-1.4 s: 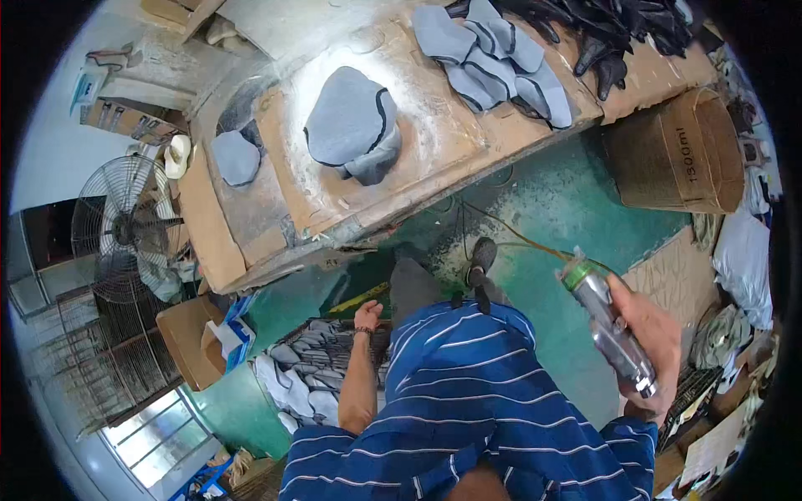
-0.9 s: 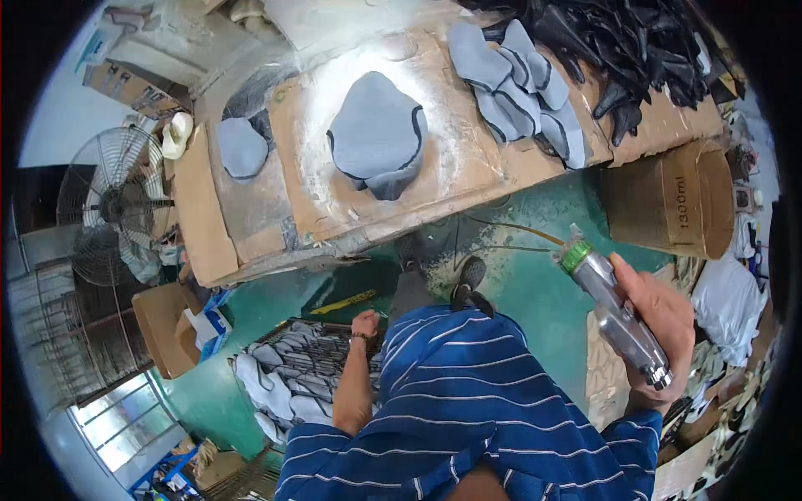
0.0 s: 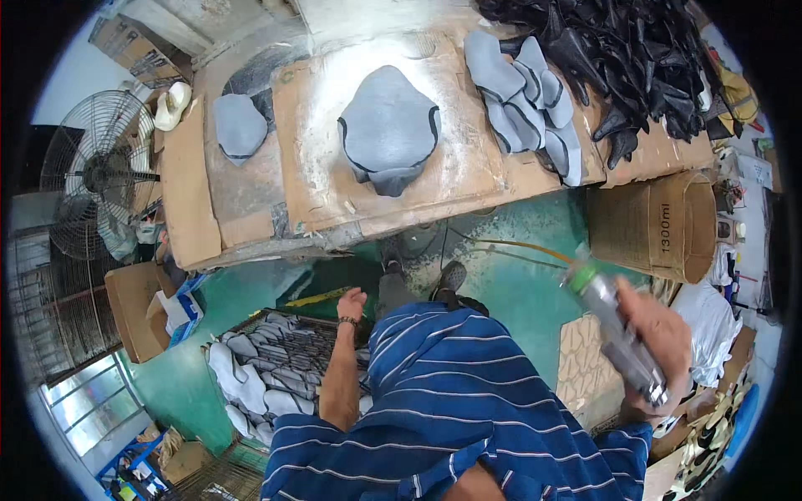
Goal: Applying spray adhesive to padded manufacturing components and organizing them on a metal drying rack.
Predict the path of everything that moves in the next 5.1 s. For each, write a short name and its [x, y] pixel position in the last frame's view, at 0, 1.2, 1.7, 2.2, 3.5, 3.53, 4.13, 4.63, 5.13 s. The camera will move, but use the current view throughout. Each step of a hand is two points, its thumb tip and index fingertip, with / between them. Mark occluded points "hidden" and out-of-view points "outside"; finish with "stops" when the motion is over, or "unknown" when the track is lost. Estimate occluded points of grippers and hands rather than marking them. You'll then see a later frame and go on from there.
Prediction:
silver spray gun with green collar: [614, 328] [559, 383] [472, 335] [468, 325] [510, 392] [494, 395] [307, 457] [369, 489] [442, 469]
gray pad with black edging: [388, 119] [372, 110] [210, 95] [206, 150] [219, 145] stops
left hand: [365, 293]/[360, 288] [335, 112]/[330, 110] [181, 87]/[180, 83] [205, 186]/[194, 180] [349, 292]/[346, 285] [349, 291]/[346, 284] [344, 280]/[342, 272] [326, 167]/[323, 153] [372, 137]/[368, 122]
right hand: [601, 340]/[621, 278] [542, 406]/[571, 341] [461, 365]/[477, 292] [464, 354]/[462, 274] [483, 410]/[531, 339] [471, 412]/[517, 342] [323, 459]/[294, 422] [372, 491]/[373, 466] [450, 476]/[460, 441]

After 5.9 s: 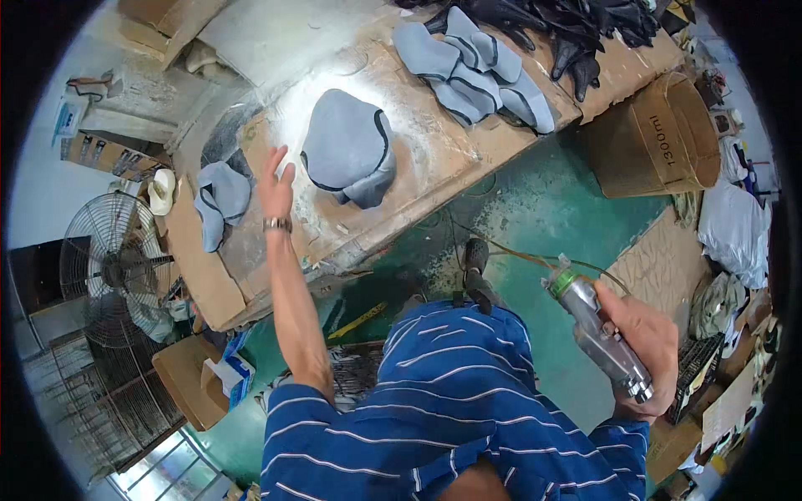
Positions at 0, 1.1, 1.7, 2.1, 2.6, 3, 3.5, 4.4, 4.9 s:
silver spray gun with green collar: [599, 332] [580, 277] [583, 318] [622, 288] [551, 311] [461, 320] [413, 343] [447, 300] [542, 311]
gray pad with black edging: [343, 138] [343, 138] [343, 138] [342, 138] [281, 167] [183, 232] [199, 241] stops
left hand: [291, 166]/[286, 148] [349, 273]/[346, 267] [306, 215]/[298, 203] [326, 177]/[320, 170] [235, 182]/[229, 177] [150, 233]/[148, 231] [196, 264]/[175, 262] [441, 324]/[434, 302] [408, 281]/[398, 252]
right hand: [589, 350]/[600, 285] [574, 286]/[569, 207] [588, 322]/[571, 251] [613, 318]/[621, 242] [547, 335]/[542, 264] [469, 343]/[444, 282] [421, 362]/[393, 306] [437, 306]/[431, 250] [537, 340]/[537, 278]

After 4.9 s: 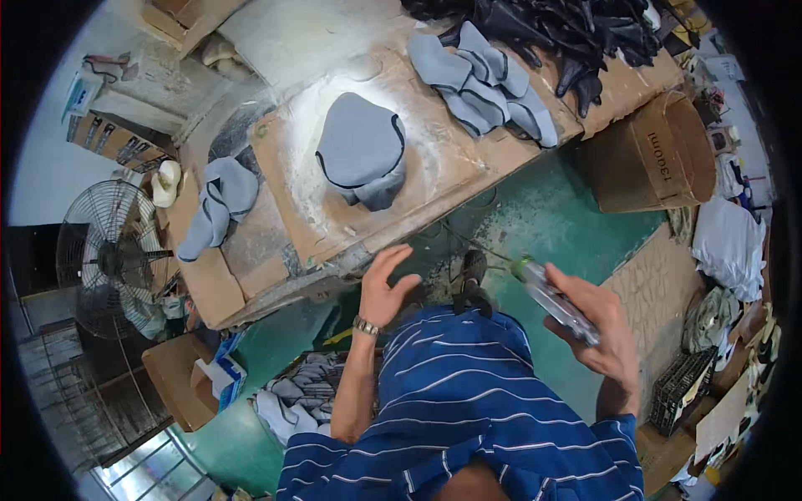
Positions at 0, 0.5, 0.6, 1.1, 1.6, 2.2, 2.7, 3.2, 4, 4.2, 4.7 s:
silver spray gun with green collar: [554, 301] [587, 283] [571, 281] [424, 352] [309, 449] [410, 468] [549, 407] [615, 281] [601, 287] [600, 309] [497, 251]
left hand: [418, 279]/[409, 251] [381, 340]/[380, 339] [381, 341]/[383, 340] [372, 319]/[374, 318] [370, 327]/[373, 325] [371, 324]/[374, 321] [378, 312]/[380, 311] [380, 318]/[383, 319] [382, 319]/[385, 317] [383, 315]/[384, 314] [481, 309]/[454, 258]
right hand: [549, 329]/[550, 269] [584, 306]/[580, 230] [568, 306]/[564, 224] [412, 376]/[431, 275] [328, 455]/[285, 405] [418, 470]/[404, 433] [552, 405]/[557, 349] [611, 300]/[609, 235] [601, 293]/[587, 229] [600, 313]/[589, 249] [508, 275]/[496, 215]

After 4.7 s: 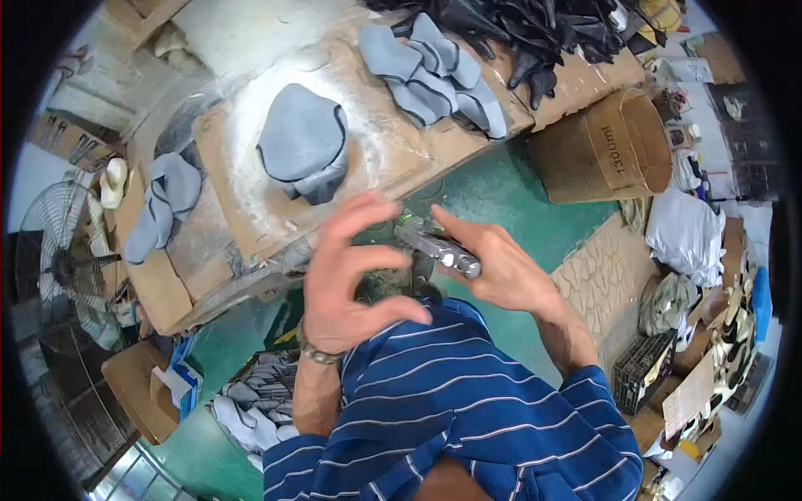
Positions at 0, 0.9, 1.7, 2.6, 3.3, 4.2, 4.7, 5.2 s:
silver spray gun with green collar: [437, 245] [523, 277] [484, 338] [476, 309] [528, 323] [559, 314] [529, 342] [516, 307]
gray pad with black edging: [301, 133] [301, 133] [301, 133] [301, 133] [301, 133] [301, 133] [301, 128] [252, 123]
left hand: [422, 307]/[391, 255] [377, 306]/[359, 254] [481, 354]/[457, 340] [483, 366]/[495, 322] [340, 301]/[335, 285] [277, 170]/[270, 162] [281, 152]/[275, 150] [205, 134]/[200, 130]
right hand: [450, 270]/[436, 209] [516, 309]/[516, 222] [469, 342]/[460, 289] [474, 320]/[457, 277] [519, 345]/[526, 266] [548, 352]/[555, 267] [528, 356]/[526, 290] [507, 333]/[508, 267]

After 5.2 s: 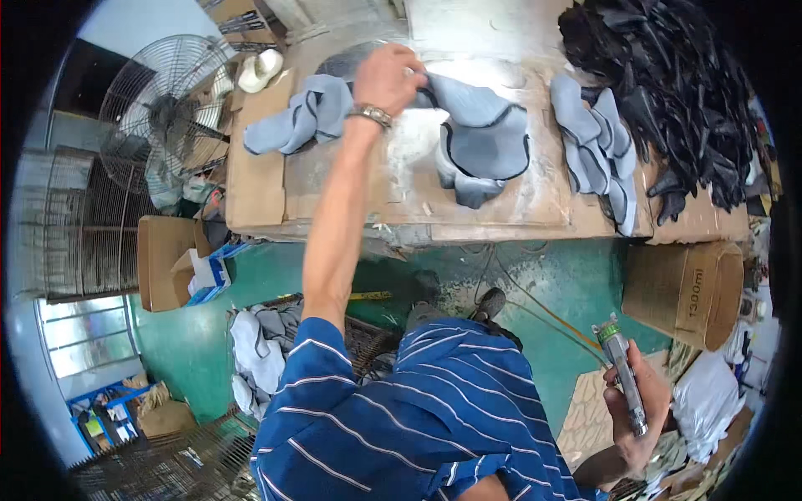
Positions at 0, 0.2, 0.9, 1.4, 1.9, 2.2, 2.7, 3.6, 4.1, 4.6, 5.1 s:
silver spray gun with green collar: [623, 378] [609, 367] [557, 331] [547, 334] [491, 276] [503, 309] [527, 323] [643, 358] [611, 374] [577, 372] [433, 405]
gray pad with black edging: [466, 100] [388, 83] [298, 142] [333, 182] stops
left hand: [422, 79]/[418, 73] [340, 77]/[336, 67] [271, 145]/[268, 141] [308, 221]/[308, 208] [448, 305]/[442, 259] [501, 340]/[505, 303] [526, 343]/[533, 319] [407, 298]/[403, 289] [379, 329]/[381, 330] [383, 303]/[384, 303] [382, 310]/[384, 310]
right hand: [608, 395]/[631, 346] [591, 382]/[614, 332] [546, 353]/[559, 297] [536, 356]/[548, 300] [491, 299]/[501, 240] [492, 317]/[502, 275] [511, 323]/[527, 297] [624, 380]/[655, 321] [601, 402]/[631, 326] [546, 388]/[611, 319] [436, 414]/[454, 338]

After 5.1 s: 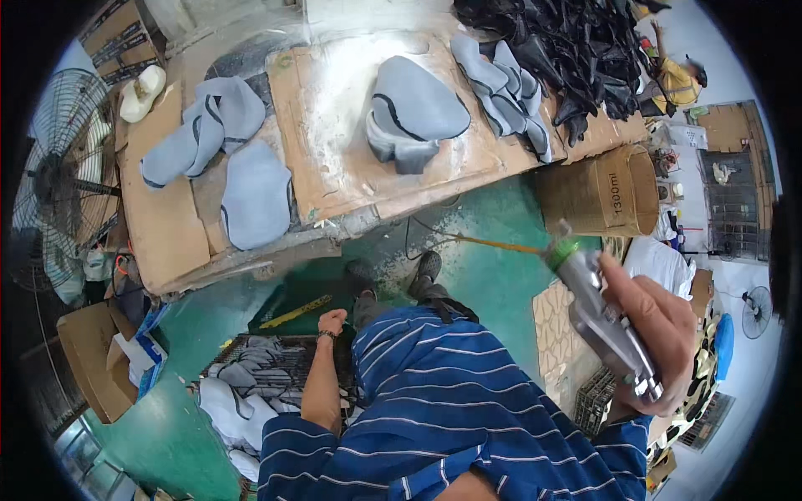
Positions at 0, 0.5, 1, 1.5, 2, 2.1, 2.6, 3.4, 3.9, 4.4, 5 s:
silver spray gun with green collar: [604, 318] [592, 368] [634, 316] [651, 266] [652, 222] [652, 215] [652, 208] [652, 247] [660, 238] [620, 240] [562, 232]
gray pad with black edging: [421, 99] [421, 99] [421, 99] [421, 99] [421, 99] [421, 99] [421, 99] [421, 99] [421, 99] [406, 73] [197, 159]
left hand: [343, 313]/[345, 313] [343, 313]/[343, 313] [357, 207]/[349, 200] [391, 131]/[376, 121] [369, 331]/[364, 339] [370, 332]/[369, 341] [357, 284]/[358, 289] [361, 233]/[354, 228] [400, 132]/[394, 118] [375, 57]/[368, 46] [161, 196]/[155, 184]
right hand: [590, 333]/[613, 249] [577, 382]/[608, 321] [628, 323]/[640, 277] [645, 278]/[649, 239] [654, 234]/[646, 200] [654, 230]/[645, 193] [653, 229]/[644, 188] [651, 248]/[645, 216] [663, 254]/[653, 214] [622, 255]/[615, 218] [563, 249]/[553, 206]

